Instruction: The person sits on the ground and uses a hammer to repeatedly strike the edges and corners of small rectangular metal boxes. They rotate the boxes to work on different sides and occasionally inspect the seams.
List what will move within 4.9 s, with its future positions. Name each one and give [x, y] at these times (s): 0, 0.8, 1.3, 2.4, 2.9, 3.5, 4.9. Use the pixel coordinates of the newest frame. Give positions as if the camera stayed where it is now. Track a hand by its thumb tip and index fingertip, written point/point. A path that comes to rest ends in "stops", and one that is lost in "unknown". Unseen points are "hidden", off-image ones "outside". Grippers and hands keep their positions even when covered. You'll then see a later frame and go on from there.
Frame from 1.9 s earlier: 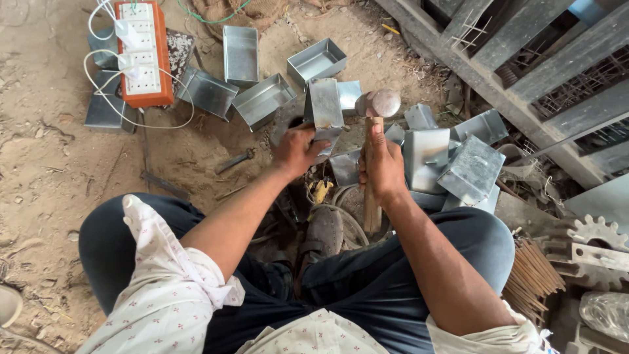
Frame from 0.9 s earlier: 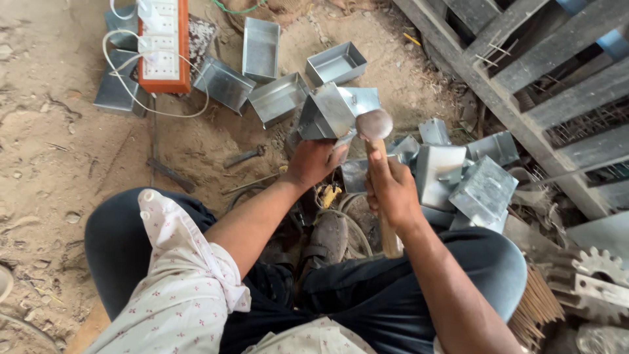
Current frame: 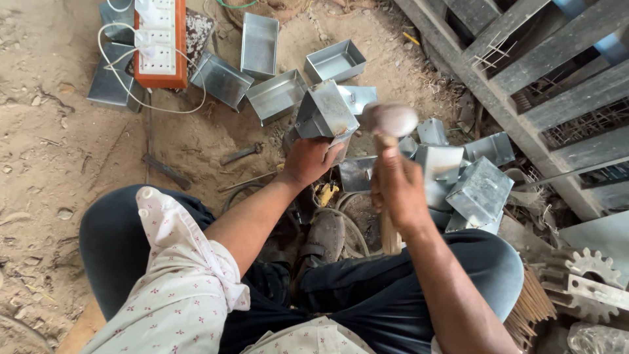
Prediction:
wooden-handled hammer: [389, 148] [424, 139] [373, 154] [361, 156] [361, 156] [361, 156] [386, 150]
right hand: [397, 150]/[382, 178] [415, 151]/[394, 167] [377, 155]/[369, 181] [360, 153]/[361, 184] [361, 153]/[361, 185] [361, 154]/[361, 188] [383, 158]/[377, 187]

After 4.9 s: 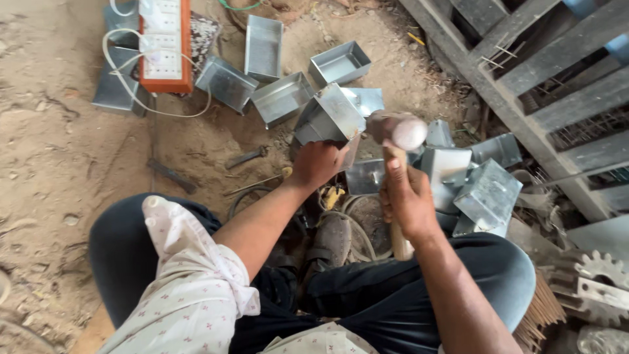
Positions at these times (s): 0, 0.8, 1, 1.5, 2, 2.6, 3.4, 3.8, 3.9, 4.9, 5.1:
wooden-handled hammer: [396, 152] [419, 145] [493, 151] [389, 160] [389, 159] [350, 178] [376, 163] [383, 157] [381, 155] [425, 153] [411, 154]
welded rectangular metal box: [330, 118] [335, 121] [339, 125] [334, 121] [338, 124] [339, 119] [338, 122] [335, 120] [332, 119] [329, 129] [320, 143]
left hand: [350, 150]/[338, 154] [352, 157]/[350, 142] [352, 157]/[346, 147] [352, 157]/[344, 149] [353, 159]/[342, 151] [345, 158]/[343, 149] [354, 158]/[343, 155] [352, 157]/[342, 150] [351, 157]/[342, 149] [325, 127]/[331, 119] [323, 126]/[323, 127]
right hand: [394, 160]/[387, 189] [428, 152]/[406, 175] [464, 171]/[435, 184] [391, 164]/[385, 192] [390, 159]/[380, 189] [347, 188]/[357, 204] [378, 166]/[373, 192] [387, 158]/[378, 188] [387, 158]/[378, 188] [434, 156]/[403, 179] [422, 157]/[394, 181]

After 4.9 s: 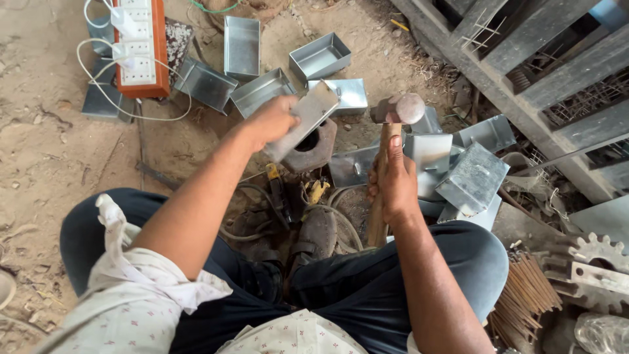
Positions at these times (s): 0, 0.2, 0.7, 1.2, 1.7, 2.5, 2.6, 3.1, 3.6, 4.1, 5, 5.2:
wooden-handled hammer: [391, 138] [379, 140] [406, 143] [364, 155] [365, 150] [365, 143] [359, 147] [360, 148] [324, 193] [315, 193] [315, 200] [317, 189]
welded rectangular metal box: [304, 120] [297, 135] [296, 132] [296, 135] [299, 129] [297, 126] [297, 125] [297, 127] [284, 87] [283, 88] [282, 98] [280, 105]
left hand: [298, 118]/[305, 111] [298, 117]/[299, 119] [315, 107]/[305, 121] [317, 108]/[307, 121] [319, 101]/[308, 114] [316, 101]/[305, 114] [318, 103]/[306, 116] [319, 105]/[309, 112] [296, 53]/[281, 75] [294, 49]/[278, 74] [292, 61]/[278, 80] [299, 81]/[285, 98]
right hand: [397, 140]/[373, 166] [388, 142]/[366, 168] [387, 158]/[374, 174] [359, 160]/[353, 185] [358, 156]/[350, 180] [361, 146]/[350, 175] [358, 147]/[348, 175] [359, 147]/[349, 176] [321, 182]/[313, 207] [310, 186]/[311, 211] [309, 186]/[311, 210] [317, 179]/[312, 207]

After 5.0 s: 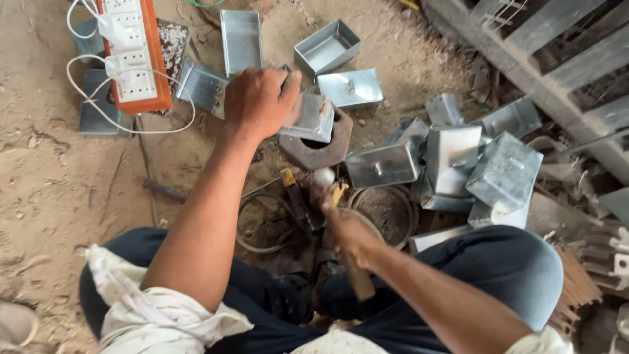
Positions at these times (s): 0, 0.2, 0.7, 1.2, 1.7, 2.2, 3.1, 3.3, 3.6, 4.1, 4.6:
wooden-handled hammer: [331, 214] [333, 205] [419, 148] [371, 148] [351, 151] [353, 151] [352, 150] [347, 150] [348, 147] [359, 147] [361, 142]
welded rectangular metal box: [290, 113] [286, 118] [295, 134] [293, 131] [293, 132] [291, 134] [291, 136] [290, 136] [293, 133] [302, 133] [293, 141]
left hand: [298, 72]/[283, 93] [306, 90]/[291, 109] [317, 109]/[301, 122] [318, 101]/[301, 121] [315, 106]/[300, 129] [316, 107]/[300, 127] [315, 110]/[302, 113] [314, 115]/[302, 115] [314, 114]/[300, 113] [321, 114]/[301, 120] [314, 120]/[308, 122]
right hand: [324, 200]/[329, 226] [332, 195]/[329, 224] [410, 167]/[382, 181] [371, 154]/[360, 183] [360, 151]/[353, 183] [359, 148]/[353, 184] [353, 147]/[350, 180] [349, 147]/[347, 180] [349, 148]/[347, 181] [358, 144]/[353, 177] [360, 145]/[352, 175]

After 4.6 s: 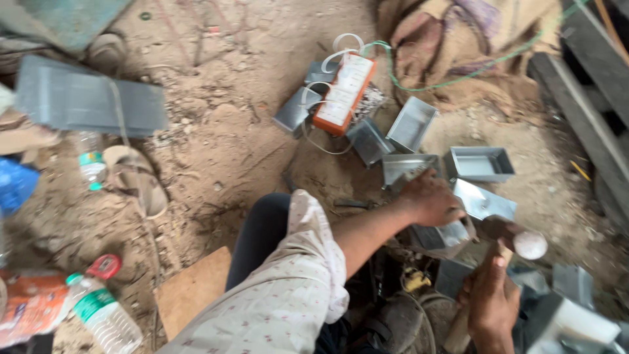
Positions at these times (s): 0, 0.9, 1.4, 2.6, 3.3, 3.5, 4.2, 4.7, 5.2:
wooden-handled hammer: [501, 256] [486, 245] [565, 274] [479, 287] [477, 286] [483, 287] [533, 247] [545, 222] [504, 233]
welded rectangular metal box: [432, 216] [437, 212] [440, 215] [558, 223] [534, 217] [509, 215] [477, 234] [484, 240] [482, 243]
left hand: [464, 213]/[454, 211] [458, 206]/[439, 207] [471, 211]/[453, 212] [580, 171]/[528, 191] [554, 172]/[521, 191] [510, 173]/[488, 192] [456, 204]/[459, 230] [457, 213]/[458, 232] [454, 210]/[461, 229]
right hand: [501, 257]/[472, 277] [484, 249]/[462, 275] [550, 279]/[513, 282] [474, 272]/[461, 293] [480, 273]/[460, 291] [504, 276]/[470, 288] [552, 263]/[506, 280] [538, 235]/[504, 269] [506, 236]/[482, 268]

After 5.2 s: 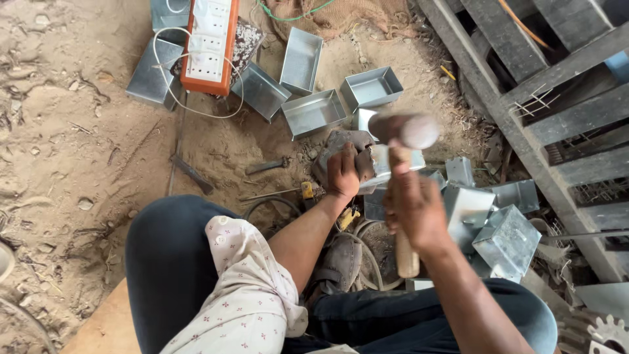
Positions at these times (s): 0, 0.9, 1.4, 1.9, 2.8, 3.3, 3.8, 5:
wooden-handled hammer: [401, 157] [439, 183] [414, 182] [391, 209] [390, 207] [381, 201] [356, 201] [354, 201]
welded rectangular metal box: [381, 164] [355, 155] [349, 156] [416, 150] [394, 131] [364, 133] [379, 140] [330, 104]
left hand: [349, 141]/[360, 157] [379, 127]/[360, 143] [368, 133]/[348, 147] [419, 95]/[387, 121] [371, 98]/[372, 86] [347, 78]/[354, 83] [353, 72]/[358, 98] [307, 90]/[352, 84]
right hand: [404, 162]/[390, 198] [447, 188]/[420, 212] [417, 180]/[397, 208] [383, 189]/[378, 209] [382, 190]/[378, 207] [367, 195]/[369, 207] [349, 215]/[359, 215] [346, 216]/[359, 217]

